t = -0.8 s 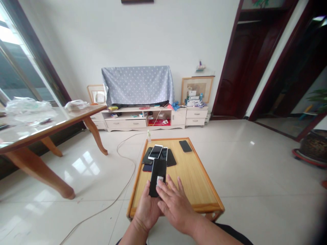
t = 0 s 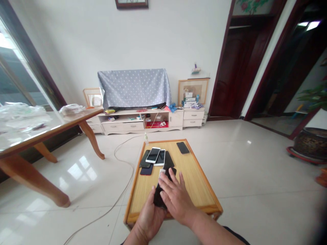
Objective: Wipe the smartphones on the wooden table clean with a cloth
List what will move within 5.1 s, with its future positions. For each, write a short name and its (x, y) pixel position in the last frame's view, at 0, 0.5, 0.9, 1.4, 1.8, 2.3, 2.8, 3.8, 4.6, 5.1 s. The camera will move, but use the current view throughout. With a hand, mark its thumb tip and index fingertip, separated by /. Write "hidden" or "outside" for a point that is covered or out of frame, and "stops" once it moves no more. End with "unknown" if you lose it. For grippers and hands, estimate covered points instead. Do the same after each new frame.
small white wipe: (162, 174) (163, 175) (159, 185) (170, 175) (170, 169) (169, 170) (164, 178) (173, 176) (180, 176) (168, 198)
left hand: (157, 189)/(165, 184) (155, 189)/(163, 182) (155, 188)/(165, 184) (156, 188)/(166, 184) (157, 189)/(168, 184) (153, 187)/(164, 182) (153, 187)/(166, 184) (155, 187)/(167, 185) (168, 193)/(168, 185) unknown
right hand: (164, 195)/(158, 180) (164, 197)/(159, 181) (161, 207)/(156, 191) (169, 198)/(165, 182) (169, 190)/(164, 175) (169, 190)/(165, 176) (165, 201)/(160, 184) (175, 180)/(172, 176) (181, 172)/(178, 176) (166, 189)/(168, 198)

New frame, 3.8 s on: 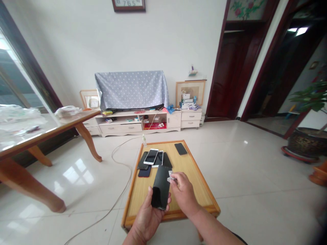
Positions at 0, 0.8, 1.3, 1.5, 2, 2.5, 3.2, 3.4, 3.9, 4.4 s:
black smartphone with white sticker: (161, 188) (168, 189) (167, 186) (166, 185) (177, 189) (175, 190) (169, 188) (173, 190) (174, 193) (176, 194)
small white wipe: (171, 177) (178, 177) (166, 199) (174, 183) (185, 180) (189, 176) (170, 177) (181, 175) (183, 180) (184, 180)
left hand: (153, 189)/(165, 187) (165, 195)/(166, 187) unknown
right hand: (173, 181)/(170, 177) (178, 173)/(176, 177) (164, 191)/(166, 199) (174, 180)/(173, 187) (184, 175)/(183, 179) (188, 172)/(188, 173) (172, 189)/(168, 177) (182, 176)/(180, 170) (182, 176)/(180, 175) (183, 177)/(181, 178)

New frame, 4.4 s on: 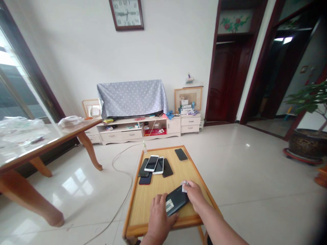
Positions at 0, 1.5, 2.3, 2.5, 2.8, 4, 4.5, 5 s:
small white wipe: (184, 186) (175, 197) (168, 203) (181, 191) (181, 194) (171, 203) (172, 196) (169, 198)
left hand: (174, 216)/(168, 195) (173, 206)/(168, 193) (167, 210)/(169, 205) (164, 210)/(160, 198) (166, 218)/(161, 199) (164, 219)/(161, 202) stops
right hand: (183, 183)/(182, 184) (175, 193)/(176, 196) (173, 206)/(167, 200) (183, 193)/(180, 192) (186, 195)/(182, 195) (174, 211)/(168, 203) (171, 209)/(168, 197) (167, 207)/(166, 196)

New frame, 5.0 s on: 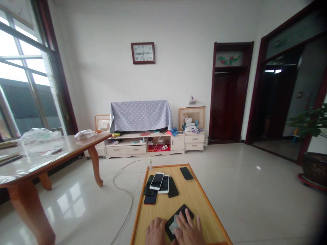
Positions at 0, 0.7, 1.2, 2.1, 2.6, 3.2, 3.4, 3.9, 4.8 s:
small white wipe: (177, 220) (176, 222) (177, 220) (171, 219) (172, 223) (181, 207) (171, 222) (175, 228) (175, 227)
left hand: (171, 243)/(169, 224) (175, 239)/(168, 222) (173, 239)/(169, 225) (172, 235)/(169, 225) (171, 237)/(168, 226) (174, 241)/(168, 226) (170, 237)/(168, 227) (173, 239)/(169, 226) (173, 239)/(169, 225)
right hand: (176, 229)/(174, 218) (180, 230)/(175, 218) (178, 230)/(175, 222) (174, 224)/(170, 215) (175, 229)/(171, 220) (180, 213)/(179, 207) (173, 229)/(169, 220) (179, 237)/(173, 226) (177, 238)/(172, 234)

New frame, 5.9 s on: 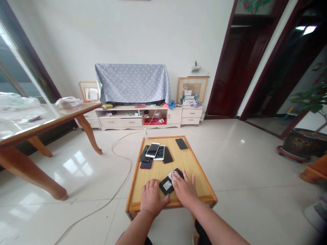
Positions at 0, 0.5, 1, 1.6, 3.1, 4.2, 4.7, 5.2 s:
small white wipe: (173, 176) (180, 174) (176, 182) (172, 181) (170, 175) (166, 186) (172, 185) (173, 182)
right hand: (174, 182)/(171, 176) (182, 181)/(180, 175) (177, 190)/(173, 183) (174, 188)/(170, 182) (170, 180)/(167, 175) (169, 191)/(163, 186) (174, 193)/(170, 186) (174, 190)/(171, 185)

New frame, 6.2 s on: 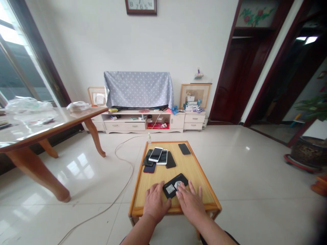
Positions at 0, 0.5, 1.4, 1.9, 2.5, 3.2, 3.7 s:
small white wipe: (178, 185) (173, 178) (166, 187) (170, 189) (182, 181) (183, 185) (177, 193)
right hand: (178, 193)/(176, 187) (174, 183)/(172, 178) (167, 193)/(164, 186) (171, 198)/(167, 189) (183, 189)/(181, 182) (181, 194)/(183, 187) (179, 201)/(175, 193)

